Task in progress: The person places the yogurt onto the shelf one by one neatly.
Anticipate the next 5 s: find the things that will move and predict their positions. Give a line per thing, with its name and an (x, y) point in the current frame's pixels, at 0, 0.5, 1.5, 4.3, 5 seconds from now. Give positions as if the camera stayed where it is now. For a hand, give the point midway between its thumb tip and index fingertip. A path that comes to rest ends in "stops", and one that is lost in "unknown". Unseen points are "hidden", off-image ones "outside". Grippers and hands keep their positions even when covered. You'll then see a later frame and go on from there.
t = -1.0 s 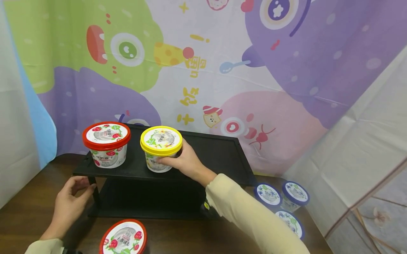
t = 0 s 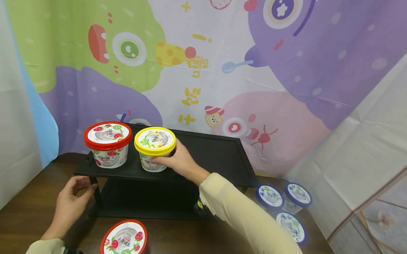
strawberry yogurt cup with red lid: (125, 241) (125, 241) (125, 241) hidden (197, 214)
right hand: (157, 146) (155, 147) (177, 166) unknown

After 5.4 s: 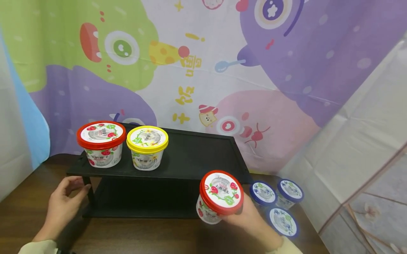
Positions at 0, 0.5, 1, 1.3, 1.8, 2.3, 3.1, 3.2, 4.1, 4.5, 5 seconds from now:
strawberry yogurt cup with red lid: (219, 197) (241, 179) (246, 167) (242, 162) (235, 160) (230, 157) (220, 155) (219, 155) (199, 150) (192, 151) (191, 152)
right hand: (218, 194) (237, 180) (241, 166) (240, 162) (232, 160) (228, 157) (220, 155) (218, 155) (198, 149) (192, 150) (193, 149)

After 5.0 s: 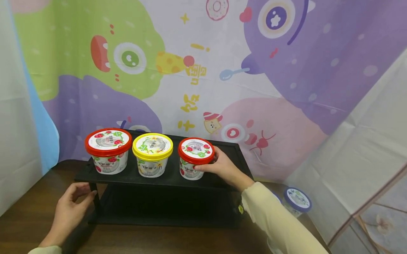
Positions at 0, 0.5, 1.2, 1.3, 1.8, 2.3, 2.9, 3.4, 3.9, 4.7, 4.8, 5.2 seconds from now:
blueberry yogurt cup with blue lid: (282, 234) (282, 234) (282, 234) (282, 234) (282, 234) (282, 234) (291, 233) (291, 232) (291, 233) (276, 224) (274, 224) (265, 224)
right hand: (197, 155) (195, 156) (232, 161) (243, 163) (285, 195) (299, 223) (285, 234) (284, 231) (282, 230) (271, 225) (270, 225) (261, 224)

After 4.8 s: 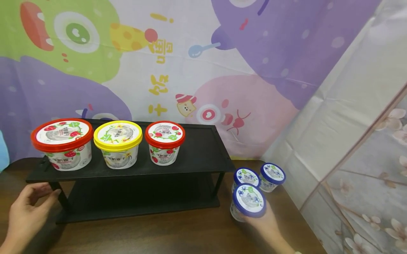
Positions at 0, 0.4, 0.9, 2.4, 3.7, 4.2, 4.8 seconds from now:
blueberry yogurt cup with blue lid: (248, 202) (239, 204) (232, 202) (215, 198) (197, 194) (189, 193) (181, 193)
right hand: (247, 202) (239, 202) (231, 200) (216, 195) (198, 192) (191, 191) (184, 189)

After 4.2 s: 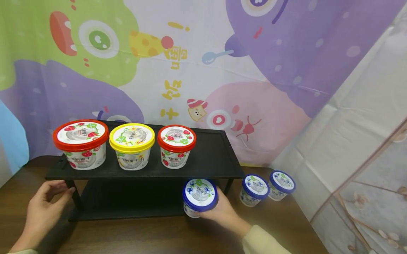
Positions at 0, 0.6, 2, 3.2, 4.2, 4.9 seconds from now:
blueberry yogurt cup with blue lid: (199, 197) (192, 197) (175, 195) (157, 196) (139, 195) (131, 195)
right hand: (200, 195) (192, 193) (176, 191) (160, 191) (143, 188) (135, 187)

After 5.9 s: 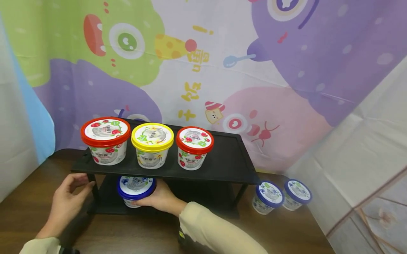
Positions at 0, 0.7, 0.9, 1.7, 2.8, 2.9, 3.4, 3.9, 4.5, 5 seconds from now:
blueberry yogurt cup with blue lid: (136, 189) (131, 188) (130, 188) (128, 188) stops
right hand: (140, 183) (133, 183) (132, 183) (131, 185) (167, 185) (169, 185) (179, 185) (190, 187) (208, 194) (222, 197)

